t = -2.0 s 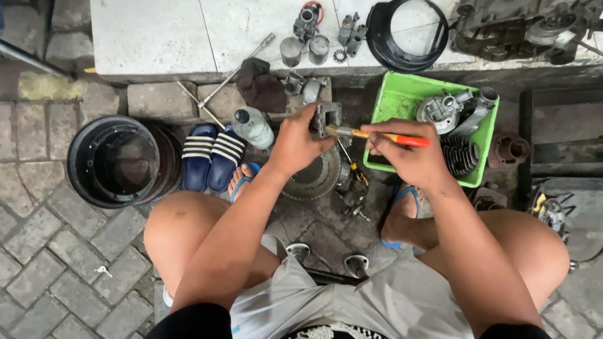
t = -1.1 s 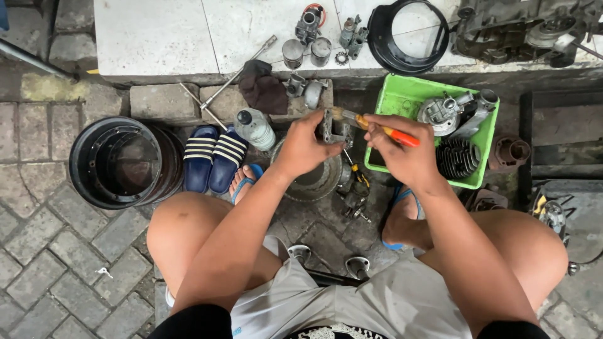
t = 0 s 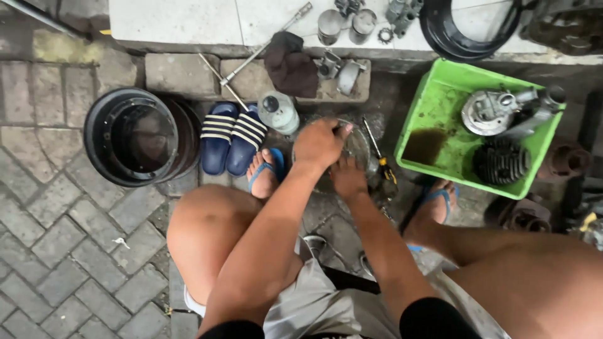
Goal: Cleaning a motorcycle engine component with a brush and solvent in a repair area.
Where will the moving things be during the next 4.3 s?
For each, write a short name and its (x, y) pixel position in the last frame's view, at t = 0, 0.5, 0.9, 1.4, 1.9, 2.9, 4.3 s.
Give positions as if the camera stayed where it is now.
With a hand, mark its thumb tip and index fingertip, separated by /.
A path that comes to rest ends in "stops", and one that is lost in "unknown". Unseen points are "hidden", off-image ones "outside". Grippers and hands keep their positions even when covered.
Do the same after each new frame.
small metal reed valve block: (343, 128) (342, 119) (358, 124) (365, 127) (367, 118) (368, 122) (369, 111)
orange-handled paintbrush: (380, 155) (354, 158) (416, 130) (405, 133) (408, 133) (412, 130) (412, 138)
left hand: (350, 129)/(341, 128) (339, 126)/(334, 122) (349, 130)/(346, 120) (354, 117)/(355, 109) (359, 114)/(365, 98) (358, 116)/(361, 106) (351, 107)/(354, 104)
right hand: (332, 174)/(334, 163) (350, 156)/(345, 160) (420, 128)/(416, 126) (404, 139)/(398, 127) (403, 136)/(397, 124) (415, 133)/(408, 125) (406, 145)/(400, 132)

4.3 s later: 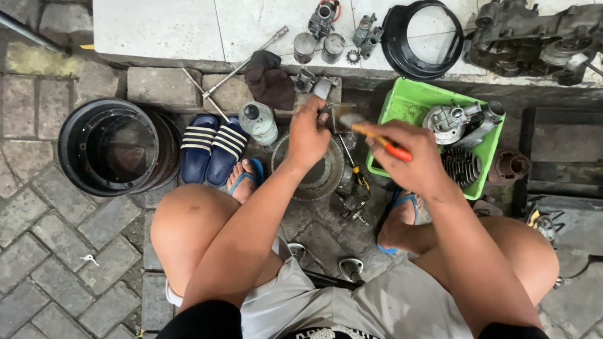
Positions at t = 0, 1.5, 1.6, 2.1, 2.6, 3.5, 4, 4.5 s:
small metal reed valve block: (339, 117) (342, 114) (342, 113) (336, 110) (333, 104) stops
orange-handled paintbrush: (375, 136) (392, 132) (396, 124) (384, 134) (366, 132) (365, 147) (368, 146) (377, 137)
left hand: (324, 114)/(326, 111) (324, 113)/(328, 113) (326, 110)/(332, 110) (319, 110)/(322, 106) (320, 104)/(321, 93) (321, 105)/(325, 92) stops
right hand: (371, 142)/(365, 131) (390, 132)/(383, 130) (394, 123)/(387, 123) (388, 130)/(377, 136) (367, 149)/(364, 135) (360, 152)/(355, 139) (368, 150)/(360, 140) (377, 138)/(372, 129)

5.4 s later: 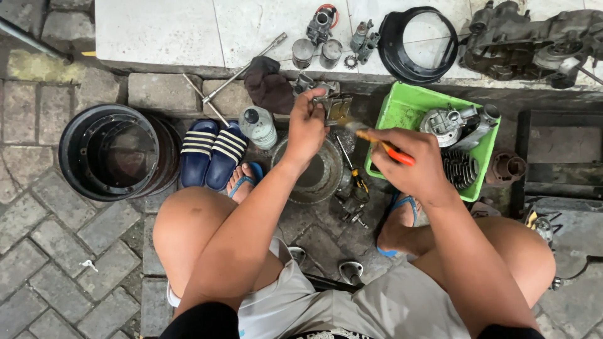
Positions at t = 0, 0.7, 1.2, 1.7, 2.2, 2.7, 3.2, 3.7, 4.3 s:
orange-handled paintbrush: (376, 140) (392, 116) (381, 125) (385, 121) (385, 117) (382, 126) (382, 125) (385, 121) (388, 123)
left hand: (319, 107)/(325, 94) (350, 136)/(346, 91) (345, 121)/(344, 88) (348, 129)/(345, 95) (349, 128)/(343, 93) (344, 128)/(343, 92) (338, 122)/(340, 90) (339, 124)/(339, 91) (335, 125)/(335, 91)
right hand: (375, 143)/(368, 133) (398, 115)/(388, 114) (390, 117)/(383, 121) (394, 116)/(386, 122) (395, 112)/(387, 116) (384, 120)/(378, 125) (389, 118)/(381, 123) (392, 116)/(385, 120) (396, 117)/(389, 121)

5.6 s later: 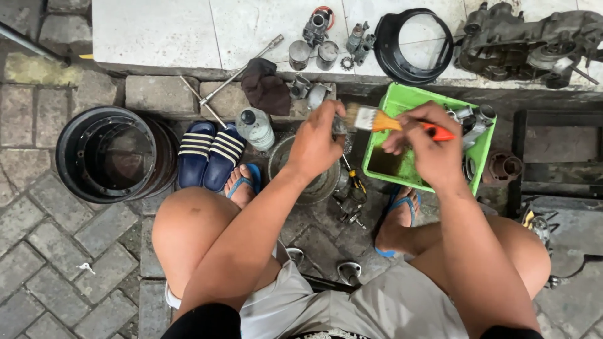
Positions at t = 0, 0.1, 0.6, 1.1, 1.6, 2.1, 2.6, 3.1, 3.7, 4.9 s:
small metal reed valve block: (339, 124) (339, 123) (332, 117) (334, 118) (332, 116) (335, 117) (335, 122) (337, 123) (335, 121) (322, 139)
orange-handled paintbrush: (396, 123) (393, 128) (396, 143) (393, 136) (396, 139) (396, 140) (403, 138) (384, 136) (388, 134) (347, 181)
left hand: (340, 137)/(343, 114) (337, 134)/(340, 112) (333, 124)/(330, 104) (336, 128)/(329, 106) (331, 126)/(327, 102) (331, 128)/(327, 104) (326, 130)/(334, 108) (330, 136)/(342, 101) (325, 137)/(341, 104) (331, 134)/(315, 128)
right hand: (400, 118)/(397, 120) (393, 124)/(391, 127) (392, 149)/(388, 145) (400, 137)/(392, 134) (402, 139)/(395, 139) (401, 140)/(397, 142) (409, 135)/(406, 139) (389, 136)/(383, 136) (395, 131)/(391, 138) (333, 183)/(334, 182)

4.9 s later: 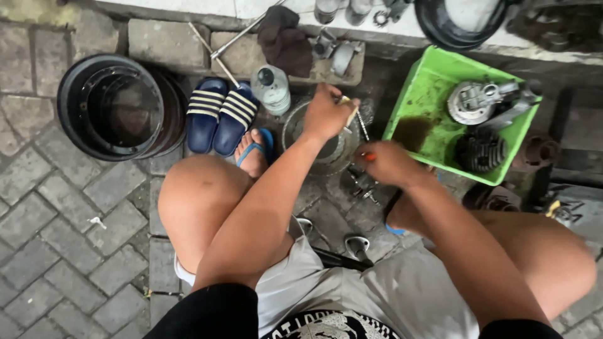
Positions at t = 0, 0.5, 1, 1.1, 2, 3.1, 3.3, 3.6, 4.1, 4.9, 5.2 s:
small metal reed valve block: (347, 107) (346, 114) (347, 103) (347, 102) (375, 89) (375, 87) (374, 87) (373, 86) (373, 77) (378, 84) (376, 92)
orange-handled paintbrush: (368, 156) (356, 149) (347, 143) (360, 135) (401, 122) (409, 99) (407, 98) (424, 94) (406, 116) (397, 119) (397, 121)
left hand: (357, 103)/(339, 95) (339, 122)/(341, 111) (341, 105)/(339, 94) (341, 102)/(338, 92) (368, 108)/(368, 77) (370, 106)/(367, 79) (369, 104)/(366, 79) (367, 104)/(364, 77) (366, 99)/(361, 71) (361, 111)/(368, 78) (356, 115)/(364, 77)
right hand: (353, 158)/(354, 156) (322, 159)/(323, 154) (342, 139)/(339, 139) (366, 130)/(359, 128) (395, 125)/(390, 114) (409, 98)/(403, 93) (406, 98)/(399, 93) (424, 96)/(419, 88) (399, 124)/(395, 111) (386, 116)/(385, 103) (389, 124)/(387, 113)

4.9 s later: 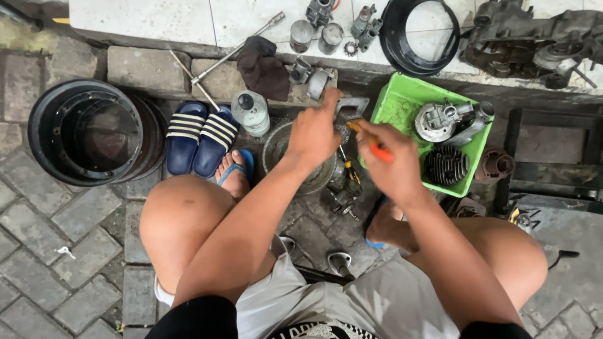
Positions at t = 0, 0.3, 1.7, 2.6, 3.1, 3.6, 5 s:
small metal reed valve block: (351, 109) (350, 116) (350, 108) (346, 110) (335, 134) (313, 161) (287, 101)
orange-handled paintbrush: (369, 140) (370, 142) (376, 133) (382, 140) (326, 184) (314, 182) hidden
left hand: (337, 134)/(342, 103) (333, 137)/(339, 103) (339, 125)/(340, 94) (332, 128)/(329, 106) (316, 139)/(321, 118) (303, 151)/(300, 156) (280, 105)/(268, 89)
right hand: (360, 138)/(358, 127) (363, 145)/(360, 135) (375, 137)/(370, 128) (378, 142)/(375, 136) (316, 188)/(313, 183) (304, 183)/(309, 181) (282, 129)/(291, 118)

